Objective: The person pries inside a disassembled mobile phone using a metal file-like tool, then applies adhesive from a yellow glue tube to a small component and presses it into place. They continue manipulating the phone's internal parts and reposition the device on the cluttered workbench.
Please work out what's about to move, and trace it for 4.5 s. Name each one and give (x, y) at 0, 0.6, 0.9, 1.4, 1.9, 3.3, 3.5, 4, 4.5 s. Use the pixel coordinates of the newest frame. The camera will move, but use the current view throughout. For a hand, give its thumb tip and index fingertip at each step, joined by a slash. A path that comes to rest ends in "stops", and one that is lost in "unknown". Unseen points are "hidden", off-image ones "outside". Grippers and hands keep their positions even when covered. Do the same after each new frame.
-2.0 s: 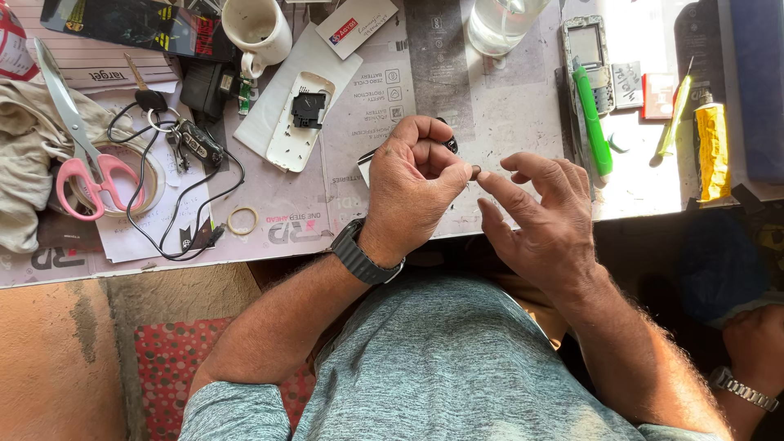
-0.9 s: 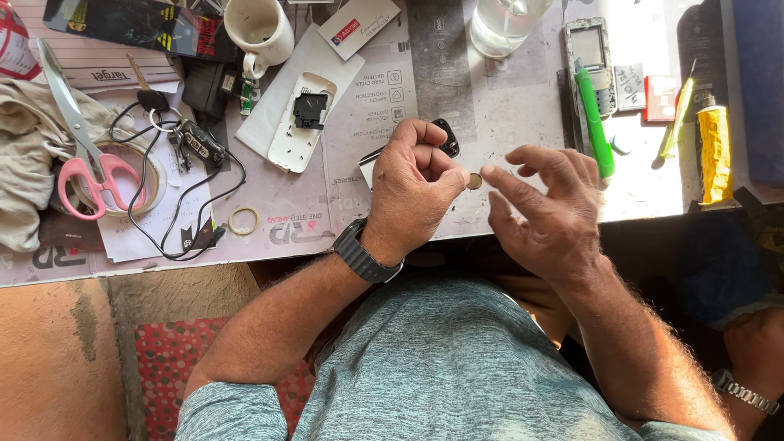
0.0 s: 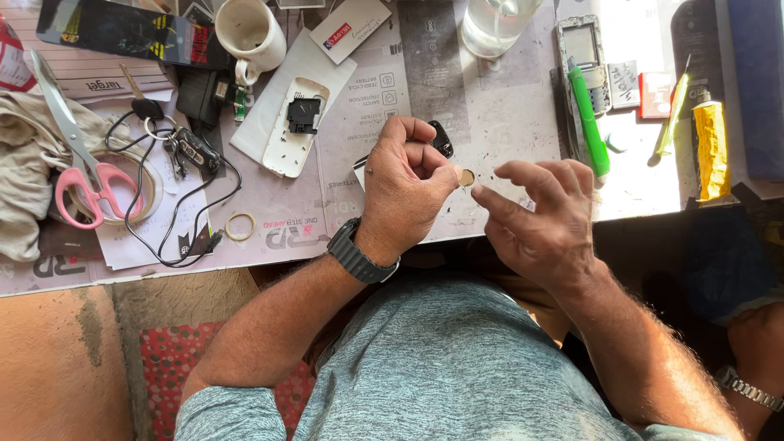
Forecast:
small round metal component: (467, 178) (472, 167) (473, 161) (475, 186) (469, 190) (471, 174) (471, 171) (472, 165) hidden
left hand: (455, 166)/(433, 134) (456, 159)/(428, 133) (459, 159)/(425, 137) (455, 181)/(458, 160) (467, 184)/(468, 157) (457, 164)/(455, 140) (458, 162)/(454, 138) stops
right hand: (494, 207)/(471, 193) (483, 191)/(510, 148) (481, 176)/(506, 137) (487, 188)/(509, 143) (481, 186)/(494, 144) (493, 211)/(468, 179) (490, 212)/(477, 185) (476, 203)/(472, 174) (488, 200)/(467, 163)

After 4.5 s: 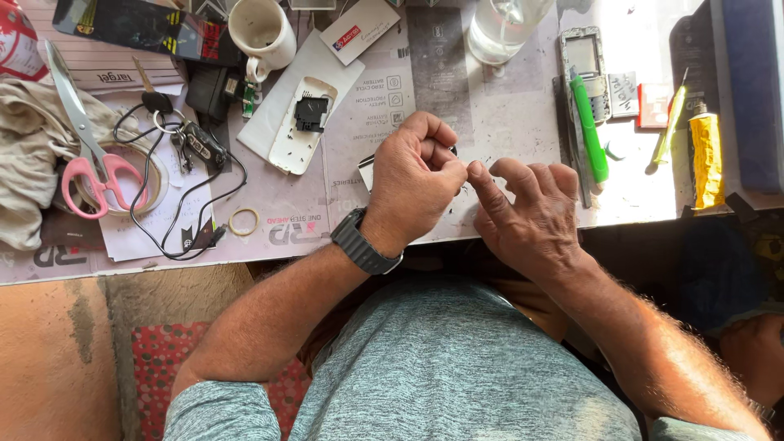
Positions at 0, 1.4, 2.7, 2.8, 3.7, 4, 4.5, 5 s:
small round metal component: hidden hidden (487, 178) (500, 176) (479, 140) (478, 146) (461, 145) hidden
disassembled black mobile phone: (407, 156) (407, 156) (407, 156) (407, 156) (432, 157) (431, 160) (431, 156) (425, 165)
left hand: (462, 161)/(453, 144) (459, 168)/(454, 150) (472, 172)/(465, 154) (470, 164)/(471, 154) (439, 149)/(445, 138) (448, 147)/(451, 140) (457, 137)/(453, 128) (460, 133)/(453, 132)
right hand: (488, 205)/(469, 168) (503, 194)/(469, 179) (494, 192)/(529, 135) (508, 189)/(540, 131) (479, 148)/(500, 115) (481, 158)/(502, 122) (459, 155)/(482, 120) (446, 153)/(464, 127)

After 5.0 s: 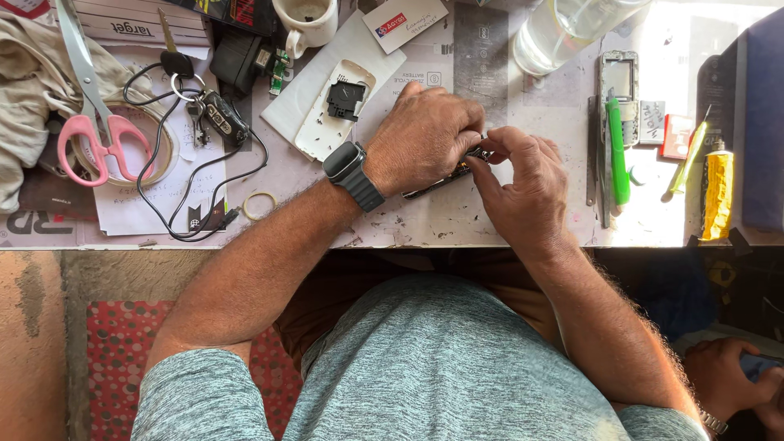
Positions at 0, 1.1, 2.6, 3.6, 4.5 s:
left hand: (483, 141)/(474, 139) (467, 130)/(475, 105) (463, 150)/(474, 118) (462, 155)/(476, 130) (453, 150)/(468, 148)
right hand: (466, 160)/(491, 137) (471, 150)/(499, 127) (473, 161)/(509, 107) (472, 160)/(504, 107) (493, 163)/(517, 117)

